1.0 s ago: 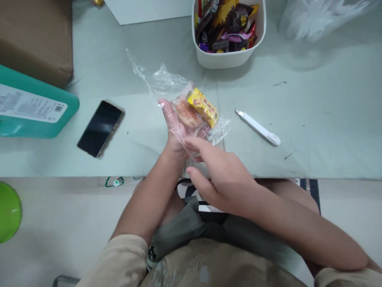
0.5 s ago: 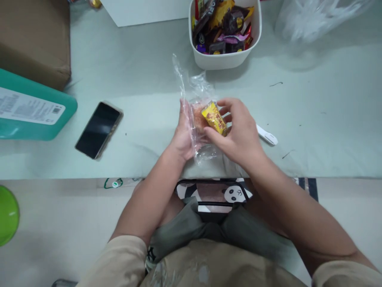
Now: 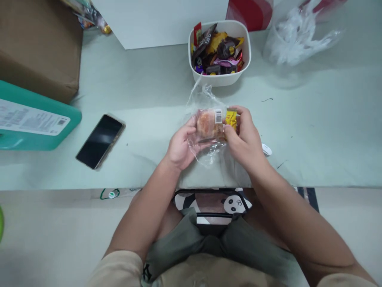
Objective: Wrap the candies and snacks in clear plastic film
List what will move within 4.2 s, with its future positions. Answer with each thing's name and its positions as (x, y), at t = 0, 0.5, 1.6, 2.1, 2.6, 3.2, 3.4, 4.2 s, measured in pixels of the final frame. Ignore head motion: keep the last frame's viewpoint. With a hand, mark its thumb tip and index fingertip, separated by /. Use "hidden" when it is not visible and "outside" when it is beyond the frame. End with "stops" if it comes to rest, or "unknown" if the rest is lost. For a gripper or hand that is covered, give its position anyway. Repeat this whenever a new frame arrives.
clear plastic film sheet: (205, 124) (207, 139) (175, 124) (165, 117) (163, 120) (145, 121) stops
yellow snack packet: (231, 120) (221, 143) (218, 136) (214, 133) (229, 131) hidden hidden (225, 49)
round pastry in a translucent packet: (210, 124) (224, 120) (231, 127) (236, 132) (242, 117) (225, 37) (208, 47) (206, 54)
left hand: (199, 128)/(207, 114) (199, 133)/(216, 124) (148, 121)/(144, 116) (140, 117)/(124, 113) (127, 106)/(137, 95) (119, 112)/(120, 112) (118, 111)/(119, 111) (117, 108)/(122, 109)
right hand: (223, 127)/(225, 112) (222, 125)/(216, 119) (233, 128)/(207, 120) (241, 129)/(209, 120) (248, 112)/(233, 115) (222, 53)/(226, 24) (209, 42)/(211, 23) (191, 30)/(195, 12)

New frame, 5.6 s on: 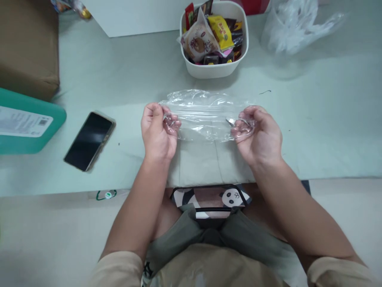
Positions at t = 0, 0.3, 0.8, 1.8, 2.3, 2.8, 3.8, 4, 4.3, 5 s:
clear plastic film sheet: (205, 116) (195, 127) (201, 108) (212, 114) (222, 120) (286, 123) (204, 130) (210, 124) (207, 124) (206, 122)
left hand: (158, 100)/(159, 111) (151, 93)/(154, 109) (174, 114)/(167, 114) (229, 140)/(227, 142) (224, 169)/(223, 154) (168, 107)/(201, 124) (181, 123)/(172, 117) (171, 109)/(169, 116) (172, 114)/(166, 114) (179, 123)/(168, 110)
right hand: (250, 110)/(248, 114) (223, 120)/(224, 129) (229, 114)/(215, 123) (239, 100)/(220, 118) (256, 92)/(236, 108) (286, 109)/(273, 120) (228, 129)/(229, 127) (242, 113)/(239, 118) (236, 127)/(234, 123) (236, 128)/(242, 116)

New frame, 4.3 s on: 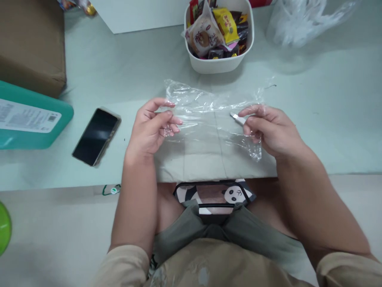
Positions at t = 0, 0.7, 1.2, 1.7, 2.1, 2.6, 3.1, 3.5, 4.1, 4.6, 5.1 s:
clear plastic film sheet: (212, 118) (211, 117) (200, 140) (202, 135) (228, 122) (216, 143) (216, 132) (214, 129) (247, 109) hidden hidden
left hand: (177, 108)/(171, 109) (184, 117)/(173, 104) (192, 135)/(185, 114) (185, 114)/(173, 104) (205, 133)/(207, 130) (216, 129)/(218, 127) (212, 126)/(215, 130) (223, 128)/(216, 136) (218, 109)/(218, 134) (206, 101)/(211, 127) (176, 96)/(175, 107)
right hand: (241, 121)/(239, 117) (240, 122)/(247, 110) (234, 138)/(228, 108) (222, 172)/(213, 176) (237, 118)/(224, 103) (216, 148)/(209, 156) (215, 134)/(220, 136) (220, 134)/(211, 122) (240, 106)/(239, 103) outside outside

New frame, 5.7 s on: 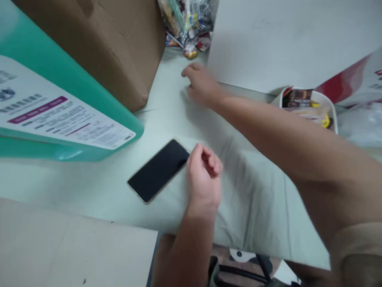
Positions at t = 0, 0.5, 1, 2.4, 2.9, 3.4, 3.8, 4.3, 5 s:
white utility knife: (329, 209) (329, 209) (329, 209) (344, 216) (327, 205) (327, 208) (325, 203) (360, 212) (360, 212)
red and gold candies in clear film: (190, 51) (187, 53) (275, 166) (338, 201) (342, 201) (345, 200) (338, 186) (352, 215) (348, 211)
left hand: (200, 144)/(208, 157) (203, 162)/(208, 180) (245, 170)/(237, 177) (312, 193)/(307, 179) (322, 193)/(309, 178) (318, 190)/(305, 175) (303, 175)/(298, 167) (347, 210)/(313, 190) (332, 193)/(307, 193)
right hand: (195, 86)/(183, 78) (177, 72)/(179, 73) (265, 168)/(273, 156) (332, 215)/(321, 204) (319, 207)/(308, 196) (316, 208)/(307, 196) (319, 203)/(310, 192) (313, 215)/(318, 208) (353, 209)/(329, 204)

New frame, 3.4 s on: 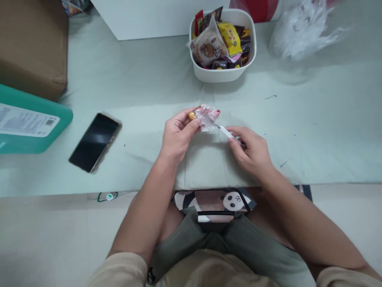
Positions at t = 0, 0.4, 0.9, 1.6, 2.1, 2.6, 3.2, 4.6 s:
white utility knife: (230, 136) (237, 132) (261, 130) stops
red and gold candies in clear film: (205, 116) (192, 105) (219, 130) (218, 128) (217, 122) (215, 128) (213, 119) (216, 126)
left hand: (205, 119)/(203, 110) (189, 108)/(188, 104) (222, 127)/(219, 123) (216, 117)/(211, 127) (217, 125)/(211, 121) (225, 123)/(216, 125) (200, 106)/(205, 114) (219, 124)/(215, 124)
right hand: (230, 139)/(223, 132) (239, 136)/(233, 128) (220, 145)/(223, 138) (242, 128)/(240, 132) (231, 138)/(237, 137) (221, 142)/(224, 144) (228, 136)/(230, 140) (220, 134)/(220, 135)

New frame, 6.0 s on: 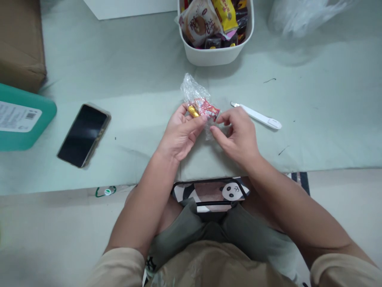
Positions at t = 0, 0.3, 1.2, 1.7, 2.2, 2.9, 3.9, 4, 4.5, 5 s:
red and gold candies in clear film: (203, 109) (210, 112) (192, 105) (196, 122) (196, 129) (198, 133) (202, 132) (202, 132) (203, 130) (204, 135)
left hand: (209, 114)/(199, 106) (217, 126)/(203, 106) (194, 115)/(183, 101) (196, 129)/(184, 137) (187, 136)/(184, 141) (190, 131)/(186, 139) (170, 113)/(169, 128) (169, 113)/(168, 128) (156, 111)/(156, 129) (185, 115)/(183, 119)
right hand: (213, 127)/(217, 124) (216, 121)/(223, 110) (216, 124)/(222, 114) (211, 141)/(214, 130) (218, 148)/(215, 139) (214, 155)/(208, 153) (213, 138)/(204, 137) (214, 138)/(206, 138) (224, 139)/(221, 143) (216, 128)/(225, 142)

